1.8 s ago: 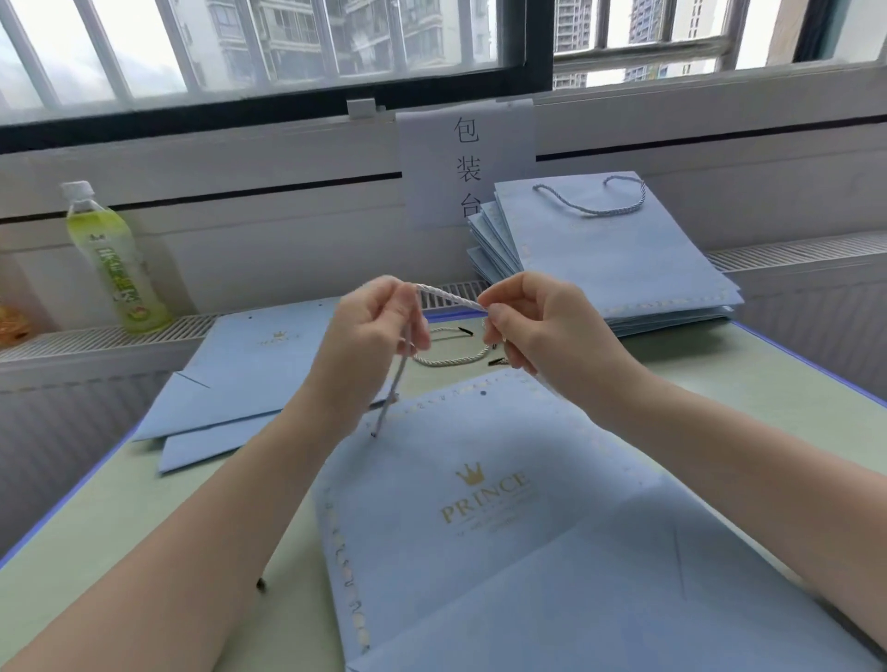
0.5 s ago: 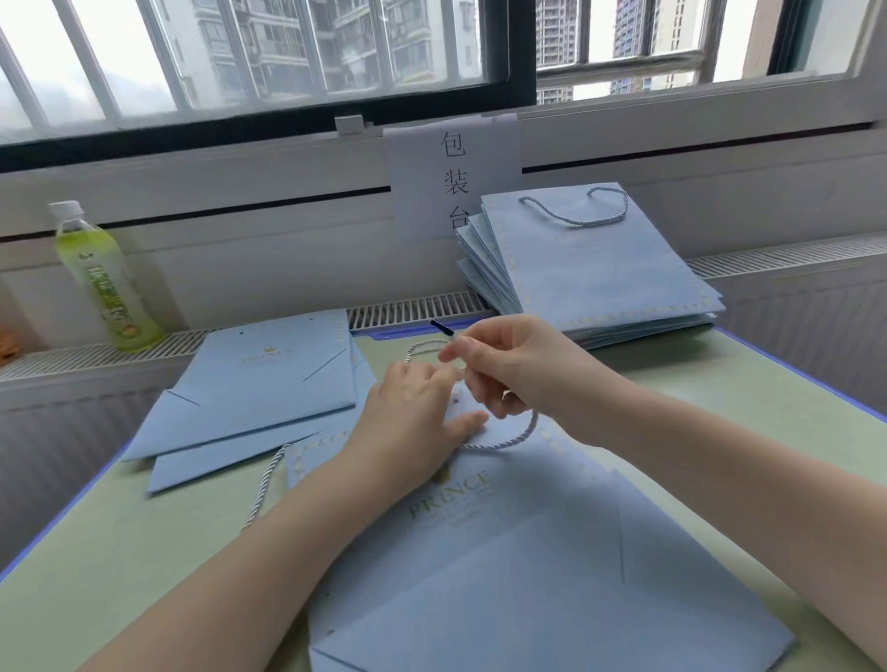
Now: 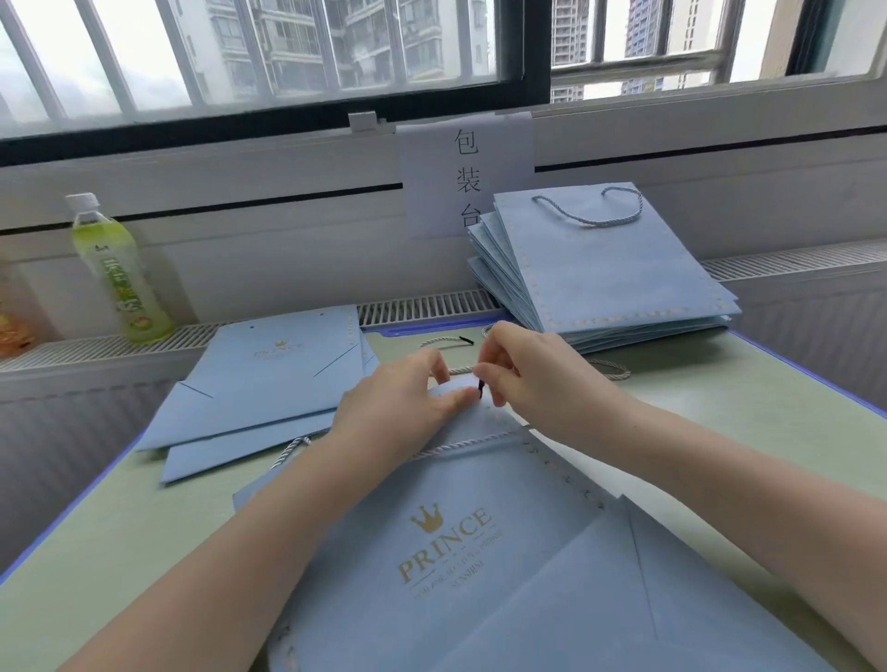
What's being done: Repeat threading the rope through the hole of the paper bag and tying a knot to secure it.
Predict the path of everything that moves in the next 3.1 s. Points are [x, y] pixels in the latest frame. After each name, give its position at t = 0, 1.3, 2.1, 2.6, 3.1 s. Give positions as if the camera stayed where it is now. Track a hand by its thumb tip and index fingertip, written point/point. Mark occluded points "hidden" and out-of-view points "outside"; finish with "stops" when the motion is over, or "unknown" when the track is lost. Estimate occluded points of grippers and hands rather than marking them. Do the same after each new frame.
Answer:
light blue PRINCE paper bag: [506, 568] [511, 581] [521, 581] stops
twisted silver rope with black tips: [471, 443] [462, 466] [467, 476] [466, 470] [461, 465]
left hand: [473, 377]/[443, 380] [459, 431]/[456, 425] [448, 431]/[469, 415] [425, 411]/[460, 408] [435, 425]/[463, 409]
right hand: [475, 365]/[480, 372] [452, 401]/[452, 399] [446, 407]/[446, 409] [445, 411]/[437, 407] [433, 407]/[433, 394]

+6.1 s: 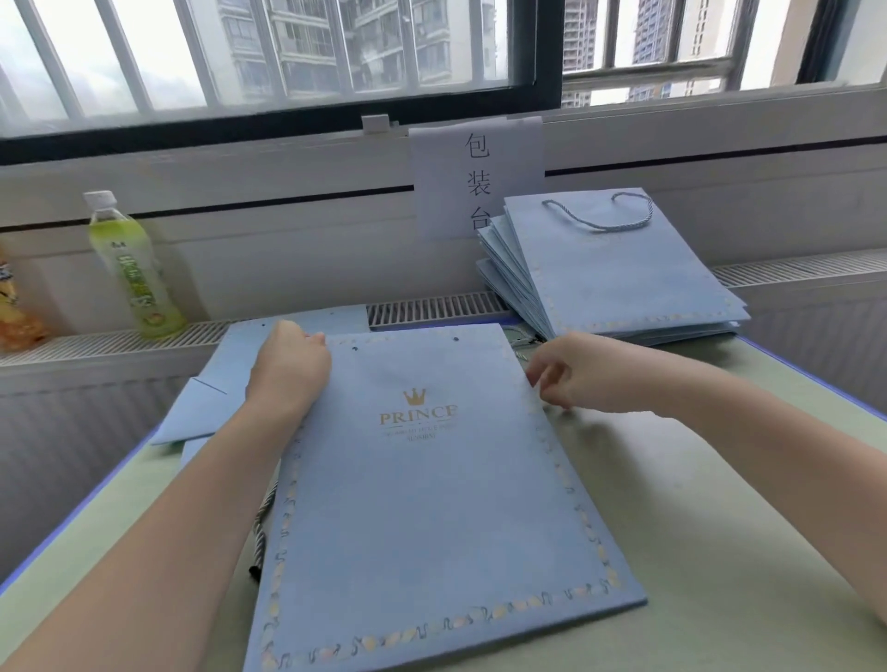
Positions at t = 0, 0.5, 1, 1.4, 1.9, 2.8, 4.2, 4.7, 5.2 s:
light blue PRINCE paper bag: [437, 485] [388, 427] [345, 376] [416, 426] [503, 524] [561, 558] [559, 560] [573, 559] [562, 548]
twisted silver rope with black tips: hidden hidden [395, 494] [451, 392] [526, 258] [506, 316] [593, 376] [622, 381] [605, 367]

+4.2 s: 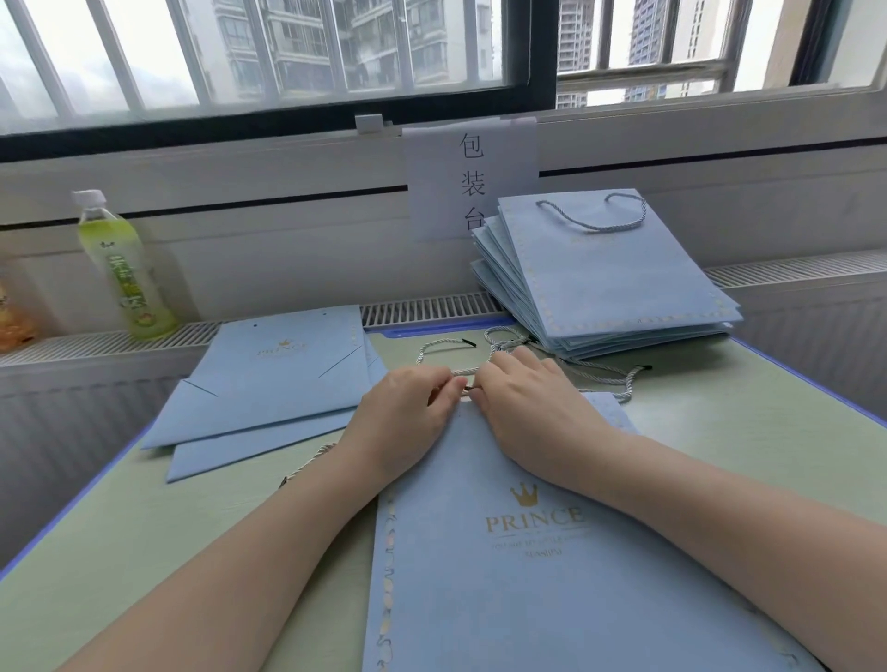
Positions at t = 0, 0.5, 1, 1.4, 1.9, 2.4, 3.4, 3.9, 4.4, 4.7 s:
light blue PRINCE paper bag: [554, 561] [569, 560] [557, 549] [565, 557] [570, 551] stops
twisted silver rope with black tips: [589, 377] [617, 381] [601, 367] [600, 375] [593, 367] [591, 368] stops
left hand: [462, 372]/[440, 403] [486, 407]/[457, 413] [456, 388]/[445, 409] [461, 404]/[465, 408] [465, 406]/[470, 402] [455, 403]/[462, 405] [458, 408]/[469, 400] [450, 408]/[462, 403] [457, 424]/[465, 407] [454, 409]/[465, 401]
right hand: [476, 380]/[479, 388] [480, 372]/[479, 375] [475, 385]/[471, 388] [458, 381]/[452, 386] [461, 380]/[454, 382] [459, 392]/[458, 389] [457, 386]/[446, 383] [456, 393]/[446, 391] [472, 406]/[459, 403] [462, 390]/[462, 391]

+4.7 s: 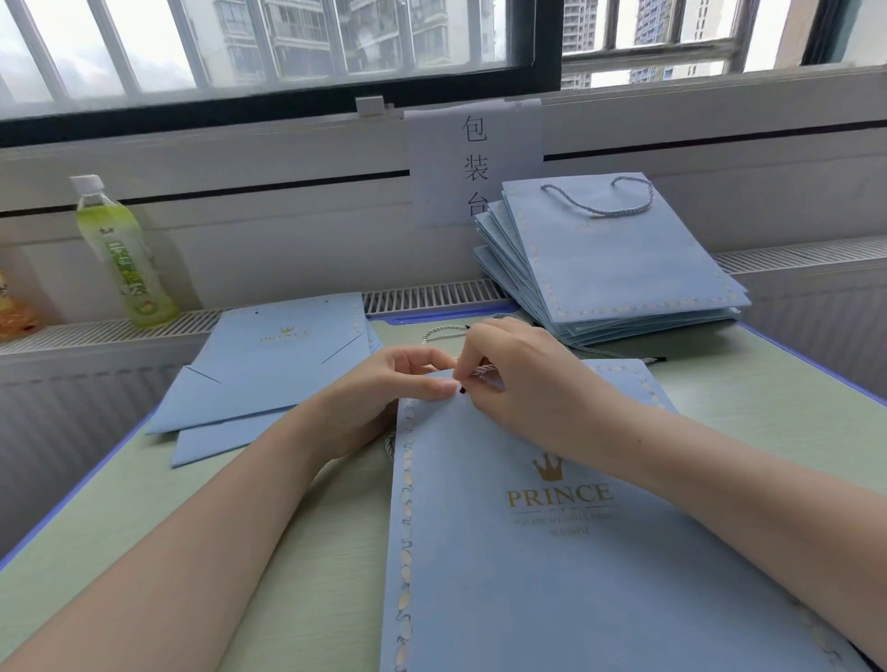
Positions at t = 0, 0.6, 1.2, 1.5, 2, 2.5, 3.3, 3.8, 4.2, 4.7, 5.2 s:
light blue PRINCE paper bag: [578, 538] [570, 547] [564, 543] [570, 523] [558, 506] [543, 507] [525, 528] [552, 558] stops
twisted silver rope with black tips: [593, 352] [597, 363] [598, 357] [456, 375] [523, 273] [484, 307] [452, 373] [505, 468] [488, 469] [488, 478] [492, 469]
left hand: [459, 394]/[470, 386] [441, 395]/[430, 395] [455, 363]/[454, 394] [443, 349]/[423, 388] [412, 315]/[379, 353] [473, 307]/[470, 347] [432, 362]/[433, 366] [474, 393]/[445, 391] [466, 382]/[464, 387] [467, 387]/[473, 374] [445, 379]/[466, 372]
right hand: [467, 375]/[467, 376] [444, 400]/[448, 382] [439, 386]/[459, 362] [459, 363]/[478, 363] [524, 245]/[535, 281] [503, 298]/[488, 301] [498, 315]/[507, 325] [484, 352]/[470, 349] [488, 365]/[478, 370] [470, 362]/[466, 362] [460, 366]/[459, 363]

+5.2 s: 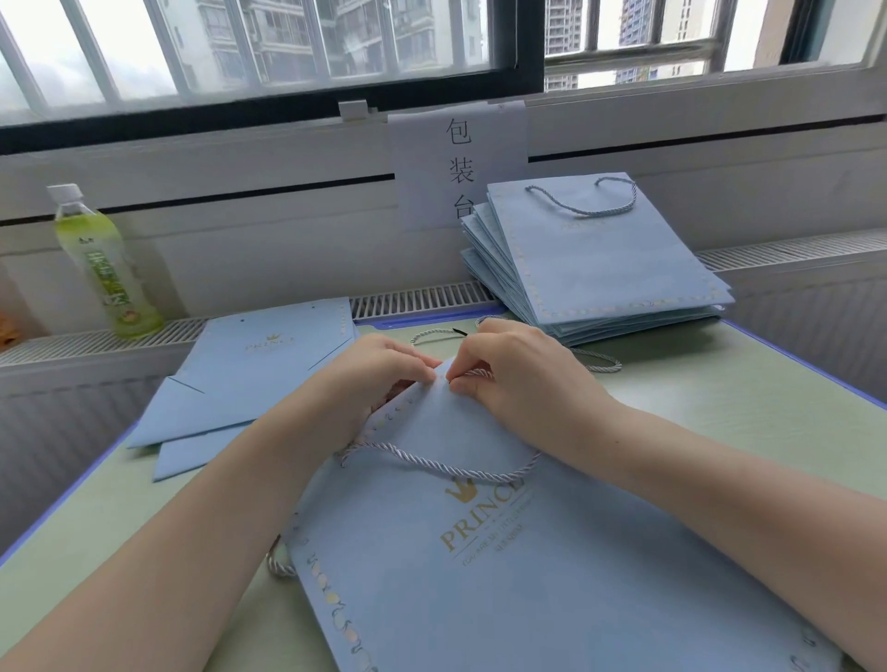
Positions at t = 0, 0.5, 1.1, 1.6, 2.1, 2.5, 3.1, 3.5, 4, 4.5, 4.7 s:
light blue PRINCE paper bag: [543, 561] [536, 567] [532, 572] [568, 536] [487, 466] [494, 302] [411, 281] [433, 277] [614, 217] [596, 225] [595, 228]
twisted silver rope with black tips: [478, 475] [467, 477] [463, 488] [506, 327] [459, 350] [503, 249] [393, 239] [406, 245] [597, 196] [585, 201] [584, 201]
twisted silver rope with black tips: hidden hidden hidden hidden hidden hidden [405, 408] [405, 408] [444, 395] stops
left hand: [430, 385]/[450, 378] [422, 402]/[442, 394] [432, 422]/[451, 400] [456, 373]/[457, 379] [363, 289]/[363, 291] [408, 307]/[420, 315] [324, 306]/[343, 318] [371, 305]/[389, 296] [452, 385]/[459, 366] [451, 391]/[459, 382] [445, 388]/[454, 380]
right hand: [444, 372]/[443, 368] [441, 378]/[439, 382] [438, 384]/[430, 385] [538, 274]/[527, 252] [488, 322]/[493, 329] [595, 230]/[587, 236] [564, 261]/[524, 292] [472, 330]/[456, 336] [616, 269]/[611, 282] [600, 283]/[602, 293] [610, 279]/[617, 294]

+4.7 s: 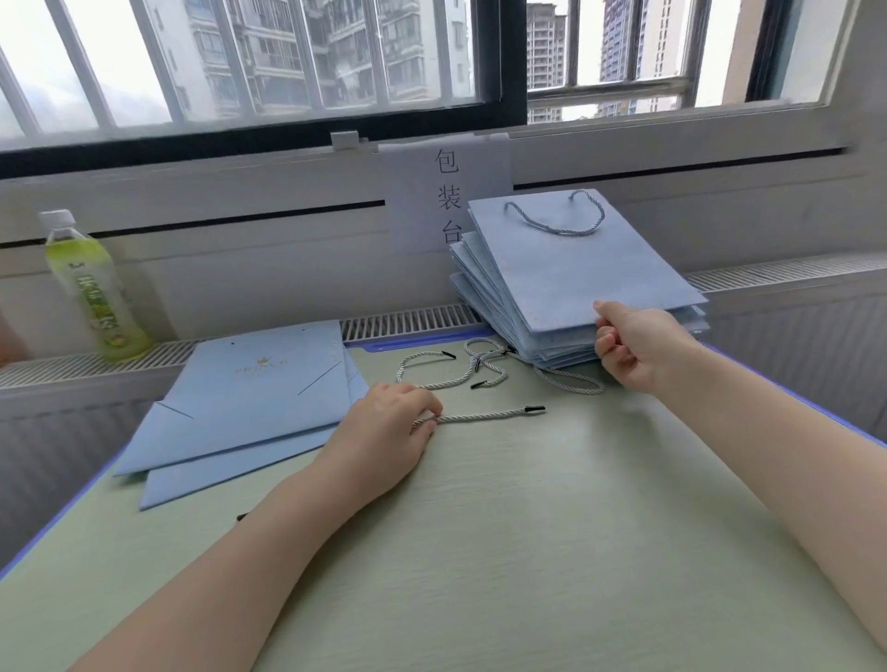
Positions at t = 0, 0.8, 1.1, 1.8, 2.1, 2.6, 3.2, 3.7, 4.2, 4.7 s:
light blue PRINCE paper bag: [575, 256] [585, 274] stops
twisted silver rope with black tips: [564, 231] [574, 247] stops
twisted silver rope with black tips: [430, 418] [428, 395] [472, 360] [466, 441] [503, 452] [525, 441] [491, 406] [511, 422] [497, 403] [642, 477]
light blue PRINCE paper bag: [245, 391] [245, 391] [248, 394] [284, 396] [340, 420] [376, 415] [408, 448] [458, 508] [504, 529] [551, 598]
left hand: [434, 410]/[443, 402] [385, 385]/[359, 359] [365, 401]/[325, 395] [370, 395]/[373, 407] [479, 382]/[471, 372] [342, 382]/[300, 384] [335, 381]/[320, 381] [345, 376]/[333, 376] [388, 370]/[350, 418] [490, 442]/[436, 450]
right hand: [592, 303]/[598, 318] [483, 344]/[462, 334] [517, 319]/[480, 297] [471, 361]/[456, 384] [484, 373]/[469, 393] [478, 341]/[508, 380] [492, 385]/[520, 394] [497, 381]/[534, 393] [483, 369]/[516, 390] [469, 299]/[477, 338]

